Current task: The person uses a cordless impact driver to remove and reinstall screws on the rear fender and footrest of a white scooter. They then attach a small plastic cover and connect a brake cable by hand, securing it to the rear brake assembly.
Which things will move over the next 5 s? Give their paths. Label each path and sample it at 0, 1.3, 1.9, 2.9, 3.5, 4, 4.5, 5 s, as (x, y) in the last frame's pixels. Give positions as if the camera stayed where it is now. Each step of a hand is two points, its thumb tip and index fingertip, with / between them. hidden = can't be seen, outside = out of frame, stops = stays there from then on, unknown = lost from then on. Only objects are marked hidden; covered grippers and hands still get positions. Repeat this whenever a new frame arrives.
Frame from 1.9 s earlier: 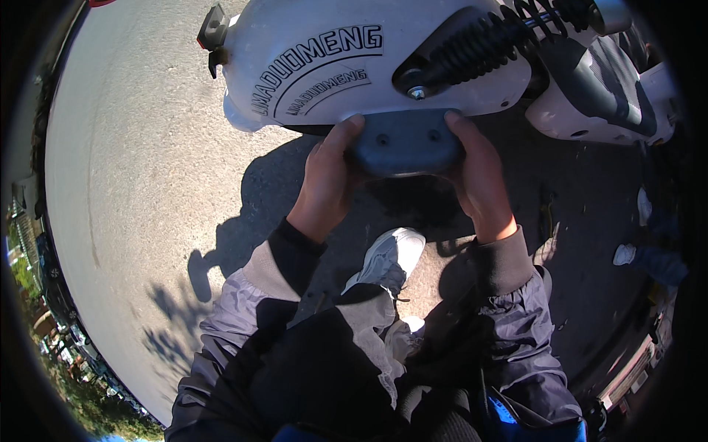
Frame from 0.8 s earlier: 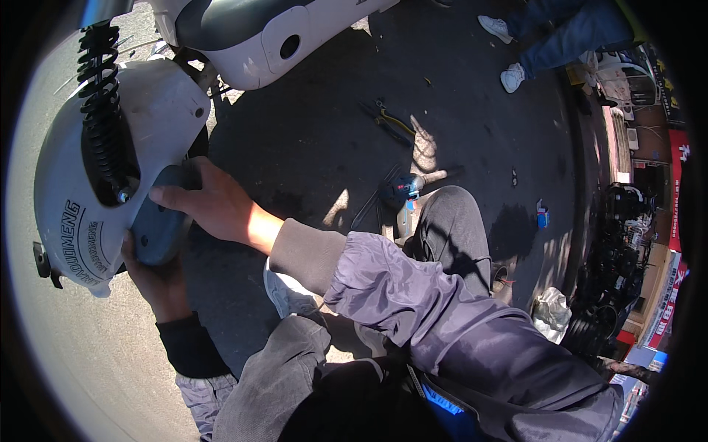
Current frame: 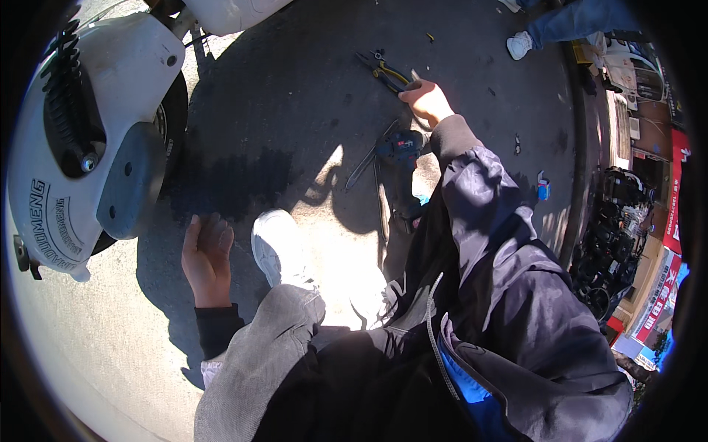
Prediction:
small dark screw: hidden hidden hidden (150, 146) (139, 166) stops
left hand: (190, 224)/(203, 218) (274, 334)/(271, 335) (257, 325)/(255, 325) (154, 249)/(158, 243) (122, 212)/(144, 199) (119, 211)/(143, 199) stops
right hand: (397, 96)/(405, 92) (267, 183)/(258, 169) (290, 173)/(282, 154) (161, 162)/(153, 144) (152, 159)/(139, 156) (149, 156)/(143, 146) stops

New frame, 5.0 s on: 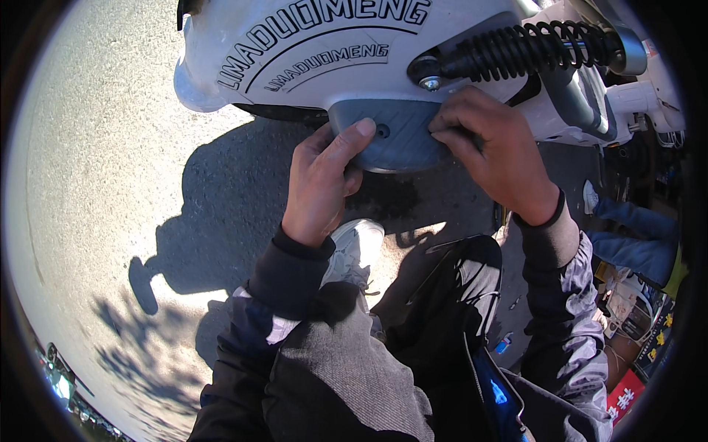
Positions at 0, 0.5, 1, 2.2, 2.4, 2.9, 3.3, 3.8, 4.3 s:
left hand: (364, 123)/(370, 128) (364, 127)/(369, 132) (249, 240)/(253, 244) unknown
right hand: (448, 136)/(445, 126) (446, 140)/(447, 130) (477, 229)/(468, 203) unknown

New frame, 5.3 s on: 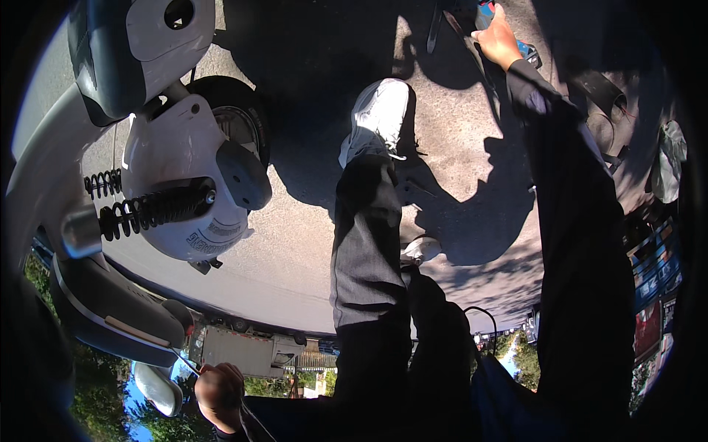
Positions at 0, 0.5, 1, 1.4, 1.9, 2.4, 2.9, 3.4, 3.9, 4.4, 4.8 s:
blue cordless impact driver: (487, 18) (602, 334) (588, 353) (590, 340) outside (335, 419) (424, 431) (361, 306) (308, 304) (316, 295) (300, 288)
screwdriver bit with adapter: (190, 366) (506, 276) (515, 172) (485, 206) (358, 286) (296, 194) (308, 183) (299, 169) (286, 201) (294, 198) (285, 192)
long metal socket: (551, 312) (583, 217) (538, 200) (514, 190) (514, 190) hidden hidden hidden hidden hidden hidden
left hand: (214, 385)/(227, 386) (488, 223)/(502, 225) (521, 154)/(517, 167) (488, 198)/(488, 192) (390, 262)/(420, 251) (305, 194)/(373, 200) (320, 158)/(386, 149) (303, 242)/(315, 217) (279, 238)/(279, 232) (262, 231)/(259, 216) (261, 222)/(256, 198)
right hand: (475, 28)/(493, 5) (541, 256)/(543, 242) (560, 313)/(552, 298) (548, 308)/(554, 298) (488, 342)/(493, 327) (427, 346)/(413, 310) (518, 268)/(504, 241) (428, 280)/(424, 256) (345, 327)/(357, 295) (356, 323)/(356, 292) (341, 314)/(344, 284)

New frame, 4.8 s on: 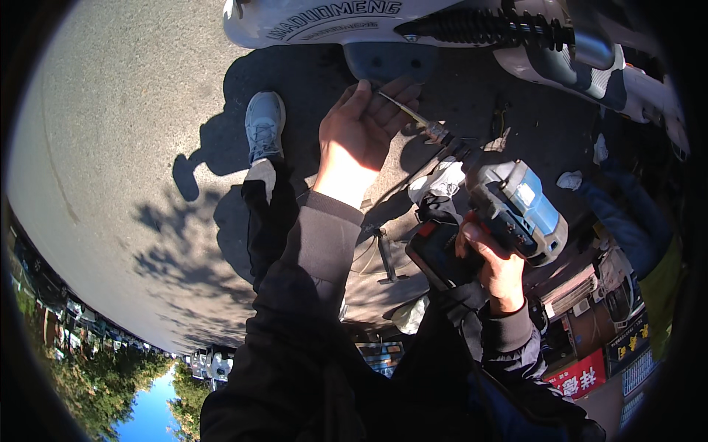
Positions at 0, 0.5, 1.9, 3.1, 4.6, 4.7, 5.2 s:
blue cordless impact driver: (518, 210) (519, 196) (503, 91) (478, 51) (542, 93) (537, 96) (535, 96)
screwdriver bit with adapter: (419, 118) (421, 115) (402, 63) (388, 58) (439, 69) stops
left hand: (357, 83)/(386, 77) (356, 79)/(379, 71) (384, 82)/(400, 77) (379, 87)/(362, 69) (380, 88)/(364, 66) (379, 90)/(364, 66) (375, 91)/(360, 66)
right hand: (467, 230)/(468, 215) (469, 223)/(467, 214) (468, 135)/(476, 128) (474, 108)/(486, 89) (525, 143)/(533, 117) (521, 143)/(531, 131) (516, 141)/(524, 122)

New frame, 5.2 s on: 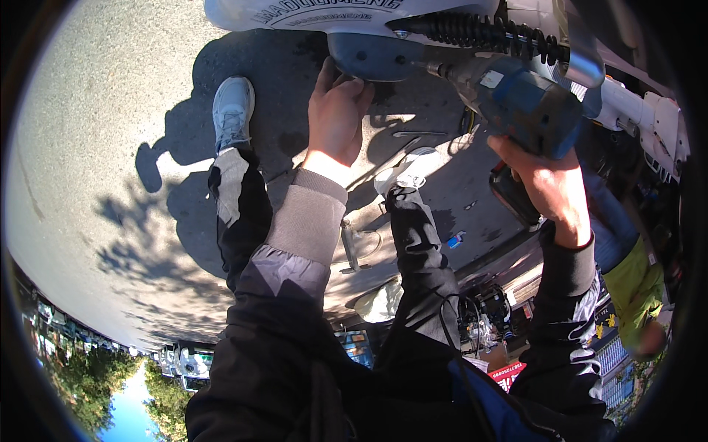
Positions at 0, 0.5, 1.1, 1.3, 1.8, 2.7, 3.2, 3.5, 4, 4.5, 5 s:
blue cordless impact driver: (520, 104) (519, 89) (511, 79) (511, 79) (506, 78) (514, 176) (461, 255) (383, 318) (277, 277) (146, 346) hidden
screwdriver bit with adapter: (429, 67) (429, 64) (426, 62) (425, 61) (424, 62) (412, 118) (385, 181) (297, 183) (254, 229) hidden hidden
left hand: (355, 84)/(341, 57) (355, 82)/(340, 60) (356, 82)/(338, 61) (355, 83)/(338, 62) (354, 82)/(341, 61) (350, 86)/(339, 59) (274, 112)/(276, 83) (101, 203)/(109, 157) unknown
right hand: (498, 145)/(506, 126) (496, 129)/(502, 118) (494, 125)/(504, 109) (497, 129)/(505, 109) (498, 123)/(504, 93) (506, 221)/(516, 175) (443, 285)/(454, 258) (379, 320)/(384, 286) (267, 284)/(280, 269) (127, 270)/(137, 269) (31, 138)/(40, 145)

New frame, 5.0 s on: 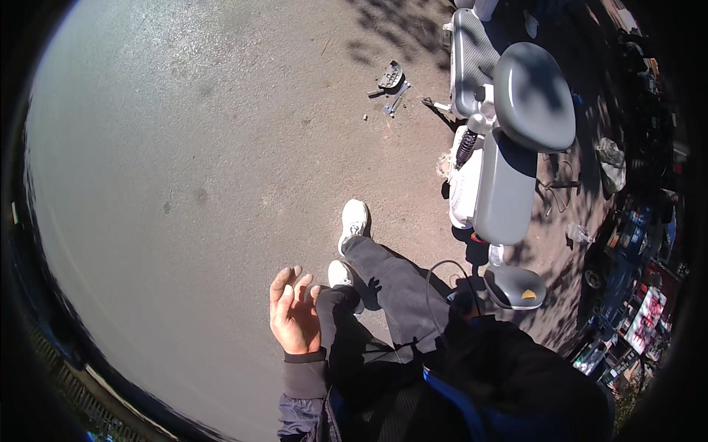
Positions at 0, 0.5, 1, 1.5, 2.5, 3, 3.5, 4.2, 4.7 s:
blue cordless impact driver: (465, 298) (406, 316) (379, 252) (378, 176) (375, 151) (365, 145) stops
white scooter with gray seats: (492, 127) (492, 127) (492, 127) (492, 127) (492, 127) (492, 95) (490, 97) (498, 108) (499, 108)
left hand: (290, 290)/(288, 271) (301, 103)/(311, 98) (416, 93)/(421, 97) (404, 121)/(401, 125) (454, 83)/(464, 84) (504, 103)/(508, 104) (519, 113)/(532, 111) (554, 107)/(558, 109) (554, 109)/(559, 113)
right hand: (456, 314)/(461, 311) (393, 328)/(398, 328) (377, 260)/(377, 257) (377, 181)/(394, 183) (391, 147)/(394, 155) (495, 175)/(498, 184) (508, 178)/(508, 189) (534, 186)/(538, 191) (526, 174)/(531, 180)

